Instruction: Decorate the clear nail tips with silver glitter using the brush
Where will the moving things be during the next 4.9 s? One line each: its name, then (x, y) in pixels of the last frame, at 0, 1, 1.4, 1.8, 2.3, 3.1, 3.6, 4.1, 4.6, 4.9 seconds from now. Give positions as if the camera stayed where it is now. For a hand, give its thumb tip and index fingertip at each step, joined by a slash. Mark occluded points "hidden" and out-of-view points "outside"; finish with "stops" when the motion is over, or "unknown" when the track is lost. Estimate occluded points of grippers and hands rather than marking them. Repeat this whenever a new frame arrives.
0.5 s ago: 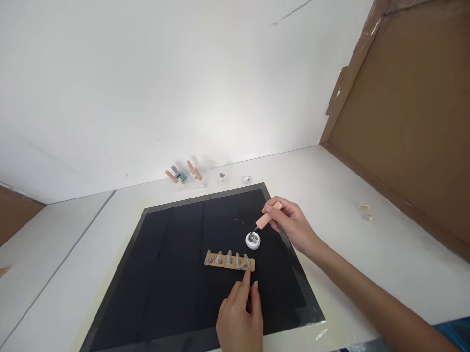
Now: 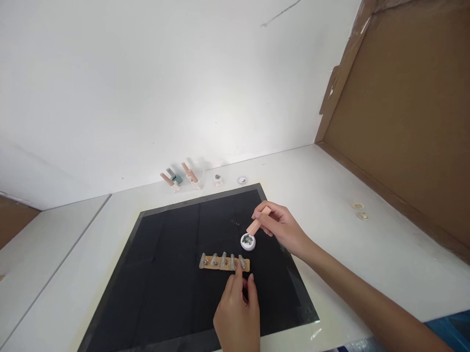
peach-handled nail polish brush: (256, 224) (252, 228) (251, 225) (252, 225) (256, 218) (249, 228) stops
clear nail tip on metal stand: (242, 262) (253, 271) (269, 297) (262, 301) (220, 236) (209, 238) (210, 239) stops
left hand: (246, 277)/(242, 259) (246, 278)/(250, 268) (256, 297)/(268, 281) (251, 301)/(264, 289) (219, 243)/(228, 243) (212, 243)/(218, 245) (214, 242)/(217, 240) (217, 245)/(221, 242) stops
right hand: (253, 212)/(255, 221) (249, 216)/(252, 226) (248, 213)/(252, 221) (249, 211)/(253, 219) (255, 204)/(257, 214) (244, 226)/(246, 233) (247, 222)/(249, 230) (245, 226)/(247, 233) (244, 228)/(247, 235) (246, 224)/(247, 231)

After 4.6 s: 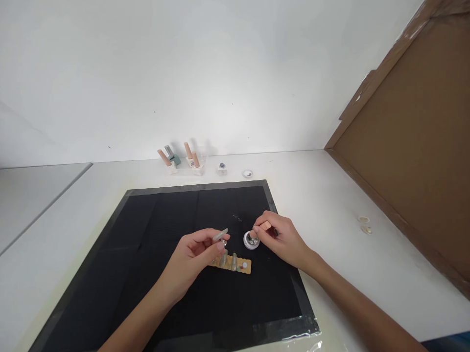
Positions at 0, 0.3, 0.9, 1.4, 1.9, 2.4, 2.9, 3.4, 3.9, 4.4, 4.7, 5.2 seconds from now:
peach-handled nail polish brush: (259, 230) (262, 227) (261, 224) (262, 225) (261, 225) (260, 222) (263, 221) (266, 220) (266, 219) (270, 223) (268, 234) (261, 247)
clear nail tip on metal stand: (220, 237) (221, 237) (221, 237) (221, 237) (221, 237) (220, 237) (221, 238) (223, 238) (221, 248) (226, 243) (233, 252) (237, 261)
left hand: (227, 242)/(230, 239) (226, 243)/(229, 240) (226, 243)/(229, 240) (226, 243)/(228, 241) (227, 244)/(230, 241) (226, 245)/(229, 242) (227, 244)/(230, 242) (227, 246)/(230, 244) (230, 251)/(230, 246) (229, 251)/(235, 251) (235, 257)/(243, 260) (236, 262)/(249, 259)
right hand: (256, 227)/(257, 236) (258, 223)/(258, 231) (261, 217)/(260, 228) (260, 220)/(259, 230) (257, 221)/(258, 231) (258, 215)/(261, 228) (262, 209)/(262, 222) (265, 206)/(266, 220) (266, 206)/(267, 218) (275, 211)/(267, 217) (279, 230)/(266, 229) (269, 241)/(259, 246)

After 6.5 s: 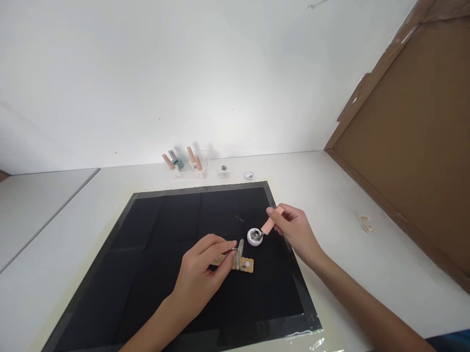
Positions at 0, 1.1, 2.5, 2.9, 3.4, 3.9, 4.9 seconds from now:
peach-handled nail polish brush: (270, 223) (269, 219) (266, 220) (263, 224) (265, 224) (267, 224) (274, 238)
left hand: (229, 250)/(237, 248) (230, 249)/(239, 248) (228, 247)/(237, 244) (228, 247)/(236, 245) (228, 248)/(236, 246) (228, 248)/(235, 245) (236, 254)/(247, 255)
right hand: (267, 207)/(277, 227) (266, 205)/(275, 224) (266, 211)/(268, 225) (260, 217)/(262, 232) (263, 214)/(267, 230) (264, 214)/(269, 228) (280, 230)/(271, 234)

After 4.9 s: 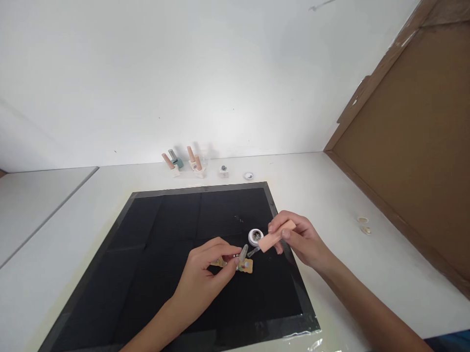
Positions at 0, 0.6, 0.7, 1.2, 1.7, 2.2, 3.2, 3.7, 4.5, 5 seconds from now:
peach-handled nail polish brush: (273, 239) (266, 244) (267, 243) (276, 237) (271, 236) (268, 248) (268, 240) (270, 237) (270, 246) (269, 238)
clear nail tip on metal stand: (242, 254) (244, 259) (244, 258) (243, 256) (242, 257) (245, 256) (246, 259) (248, 260) (247, 258) (251, 262)
left hand: (235, 255)/(246, 255) (238, 260)/(250, 263) (239, 260)/(249, 264) (237, 258)/(248, 262) (237, 258)/(248, 262) (236, 259)/(246, 258) (236, 259)/(245, 258) (236, 261)/(245, 257) (235, 259)/(245, 256) (238, 264)/(249, 261)
right hand: (280, 231)/(270, 235) (271, 237)/(263, 243) (270, 236)/(264, 242) (280, 230)/(273, 236) (275, 229)/(269, 236) (271, 240)/(266, 251) (269, 231)/(265, 239) (270, 230)/(266, 238) (265, 232)/(270, 246) (263, 226)/(267, 240)

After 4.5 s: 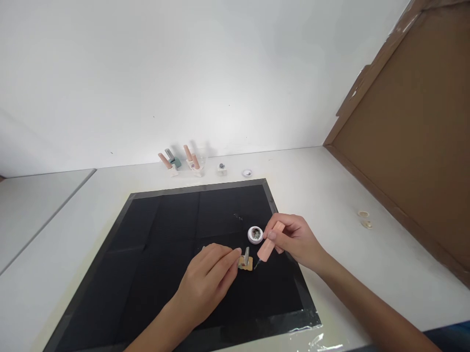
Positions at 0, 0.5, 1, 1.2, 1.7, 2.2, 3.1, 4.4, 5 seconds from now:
clear nail tip on metal stand: (246, 257) (250, 261) (251, 262) (251, 263) (251, 263) (253, 265) stops
left hand: (234, 258)/(243, 255) (237, 263)/(248, 260) (239, 263)/(250, 260) (238, 265)/(249, 262) (239, 264)/(248, 261) (241, 267)/(250, 266) stops
right hand: (263, 230)/(269, 244) (261, 224)/(266, 238) (258, 235)/(266, 248) (262, 223)/(269, 238) (258, 232)/(267, 248) (258, 235)/(271, 254) (259, 230)/(270, 252) (261, 240)/(271, 256) (261, 234)/(269, 250)

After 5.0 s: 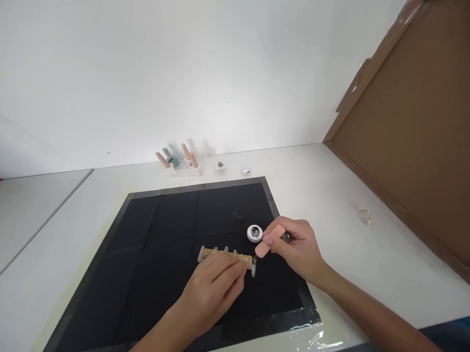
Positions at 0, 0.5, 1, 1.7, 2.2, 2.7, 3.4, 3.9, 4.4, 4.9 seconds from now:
peach-handled nail polish brush: (268, 242) (272, 239) (276, 235) (271, 236) (267, 247) (267, 238) (276, 218) (280, 210) (266, 216) (271, 223)
clear nail tip on metal stand: (253, 268) (252, 268) (250, 269) (245, 267) (239, 260) (237, 258) stops
left hand: (240, 269)/(251, 267) (243, 267)/(253, 270) (244, 269)/(253, 271) (250, 272)/(249, 275) (240, 272)/(239, 268) (239, 270)/(239, 269) stops
right hand: (260, 234)/(268, 250) (267, 226)/(273, 245) (276, 222)/(275, 238) (271, 223)/(270, 235) (274, 242)/(263, 244) (283, 234)/(258, 228) (283, 205)/(268, 203) (299, 194)/(272, 194) (280, 206)/(261, 207) (271, 215)/(262, 219)

